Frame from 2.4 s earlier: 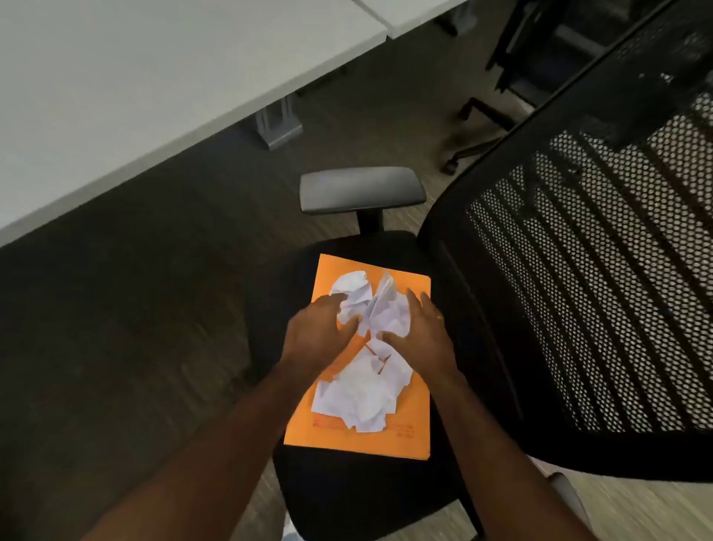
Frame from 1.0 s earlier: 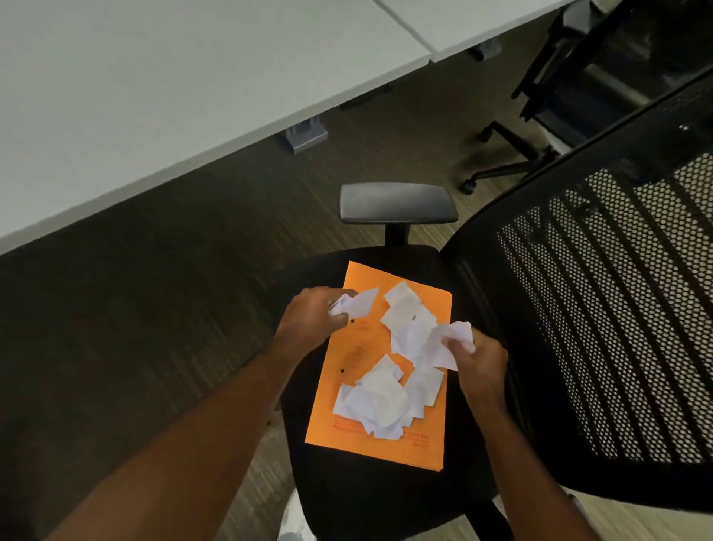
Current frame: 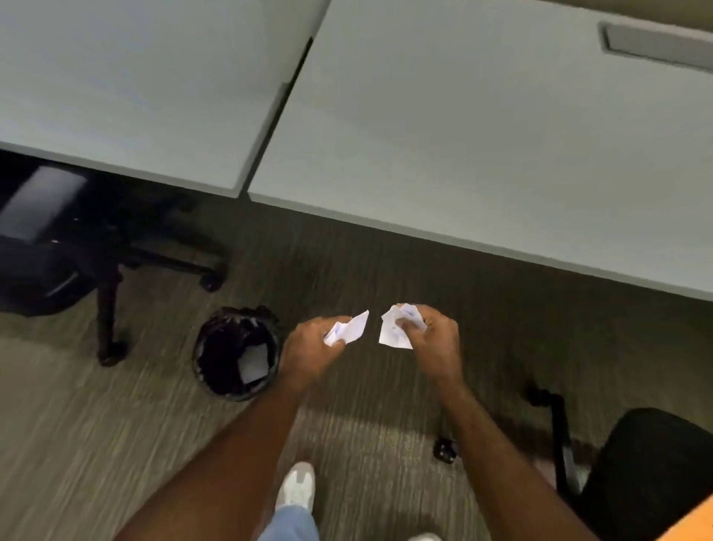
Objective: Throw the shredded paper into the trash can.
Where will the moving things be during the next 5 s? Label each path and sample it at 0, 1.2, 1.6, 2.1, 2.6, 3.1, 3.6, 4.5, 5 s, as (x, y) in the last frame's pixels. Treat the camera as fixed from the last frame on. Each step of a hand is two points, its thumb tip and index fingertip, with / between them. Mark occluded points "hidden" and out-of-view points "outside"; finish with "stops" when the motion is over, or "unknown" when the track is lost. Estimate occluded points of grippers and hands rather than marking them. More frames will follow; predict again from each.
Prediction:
left hand: (343, 343)/(351, 321) (242, 372)/(228, 336) (395, 335)/(394, 295) (638, 532)/(650, 473) outside outside outside outside outside
right hand: (401, 321)/(399, 310) (282, 367)/(284, 343) (416, 348)/(437, 320) outside/(703, 521) outside outside outside outside outside

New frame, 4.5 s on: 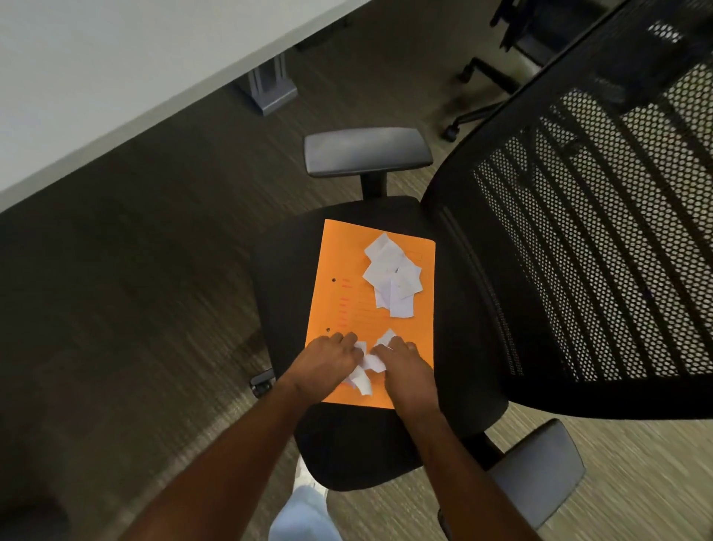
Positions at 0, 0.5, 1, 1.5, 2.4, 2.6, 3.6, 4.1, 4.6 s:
bunch of white paper scraps: (359, 368) (322, 334) (106, 377) outside outside outside hidden hidden hidden
bunch of white paper scraps: (383, 348) (413, 335) (243, 338) outside outside hidden hidden hidden hidden
bunch of white paper scraps: hidden hidden (321, 347) (321, 347) (321, 347) (321, 347) (321, 347) (333, 352) (362, 315)
bunch of white paper scraps: (392, 274) (392, 274) (392, 274) (392, 274) (392, 274) (392, 274) (392, 274) (385, 275) (392, 293)
left hand: (341, 362)/(352, 354) (311, 341)/(309, 341) (128, 376)/(115, 391) outside outside outside (329, 326)/(332, 271) (327, 352)/(370, 311) (361, 322)/(392, 260)
right hand: (389, 362)/(375, 348) (403, 335)/(395, 323) (221, 349)/(212, 331) outside outside outside (383, 302)/(383, 271) (398, 318)/(381, 248) (398, 313)/(393, 270)

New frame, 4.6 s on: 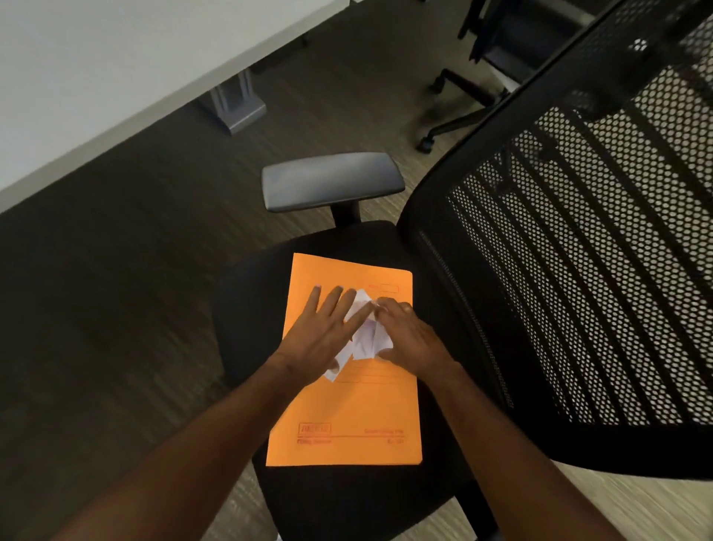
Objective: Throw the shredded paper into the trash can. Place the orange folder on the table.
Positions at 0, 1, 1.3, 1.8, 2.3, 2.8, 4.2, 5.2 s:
bunch of white paper scraps: (339, 359) (353, 341) (329, 325) (233, 330) outside outside hidden hidden
bunch of white paper scraps: (371, 329) (381, 340) (387, 336) (318, 338) (27, 411) outside hidden hidden
left hand: (338, 365)/(368, 297) (347, 336)/(339, 336) (321, 328)/(312, 329) (235, 337)/(214, 324) outside outside outside (188, 364)/(158, 323)
right hand: (379, 351)/(371, 305) (376, 344)/(377, 343) (382, 340)/(387, 334) (317, 339)/(322, 338) (32, 419)/(33, 416) outside outside (262, 314)/(305, 275)

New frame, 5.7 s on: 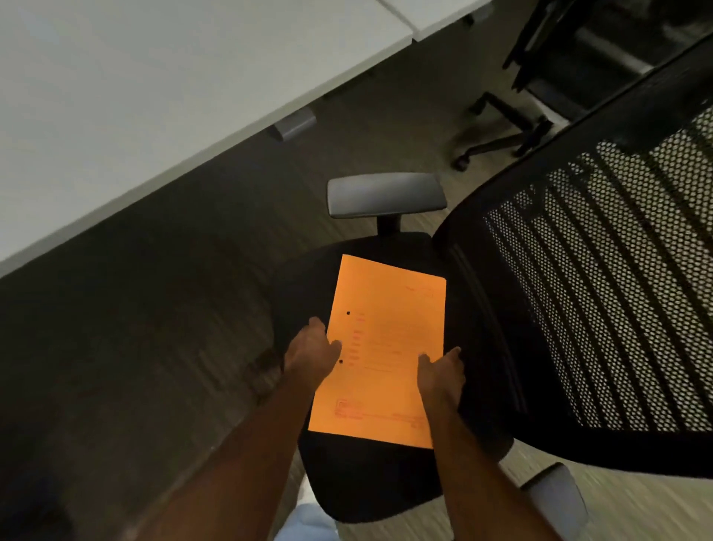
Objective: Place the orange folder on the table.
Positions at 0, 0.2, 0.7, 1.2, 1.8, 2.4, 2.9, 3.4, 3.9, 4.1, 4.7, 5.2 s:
left hand: (337, 341)/(321, 331) (339, 336)/(323, 331) (323, 330)/(325, 324) (244, 308)/(248, 300) outside unknown
right hand: (425, 355)/(461, 350) (419, 353)/(449, 346) (415, 353)/(429, 334) (373, 317)/(391, 283) (167, 109)/(191, 30) unknown

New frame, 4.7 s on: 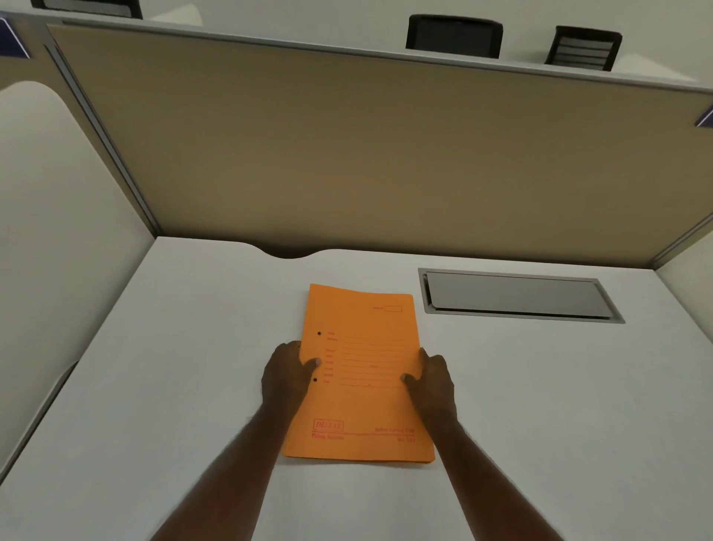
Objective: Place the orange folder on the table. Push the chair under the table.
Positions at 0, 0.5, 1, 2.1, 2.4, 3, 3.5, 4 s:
left hand: (318, 355)/(304, 349) (322, 443)/(314, 399) (327, 423)/(321, 383) (339, 374)/(333, 332) (332, 357)/(319, 309) outside/(256, 449) outside unknown
right hand: (405, 370)/(421, 355) (382, 457)/(391, 416) (385, 424)/(393, 390) (384, 379)/(394, 347) (373, 355)/(391, 316) outside/(355, 462) outside unknown

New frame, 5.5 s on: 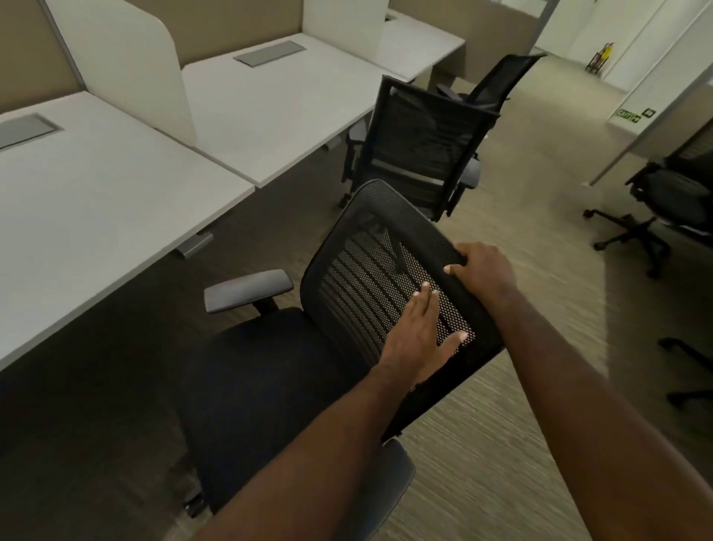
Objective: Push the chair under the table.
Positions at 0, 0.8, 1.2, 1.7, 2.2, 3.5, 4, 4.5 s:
left hand: (463, 333)/(434, 290) (464, 313)/(434, 283) (465, 331)/(443, 294) (421, 352)/(405, 315) (383, 399)/(367, 352) (367, 363)/(333, 360) (291, 413)/(235, 404) (28, 497)/(44, 532)
right hand: (445, 269)/(452, 251) (469, 309)/(475, 282) (467, 320)/(471, 294) (428, 339)/(432, 313) (393, 377)/(400, 348) (357, 344)/(332, 331) (279, 385)/(266, 371) (139, 451)/(140, 429)

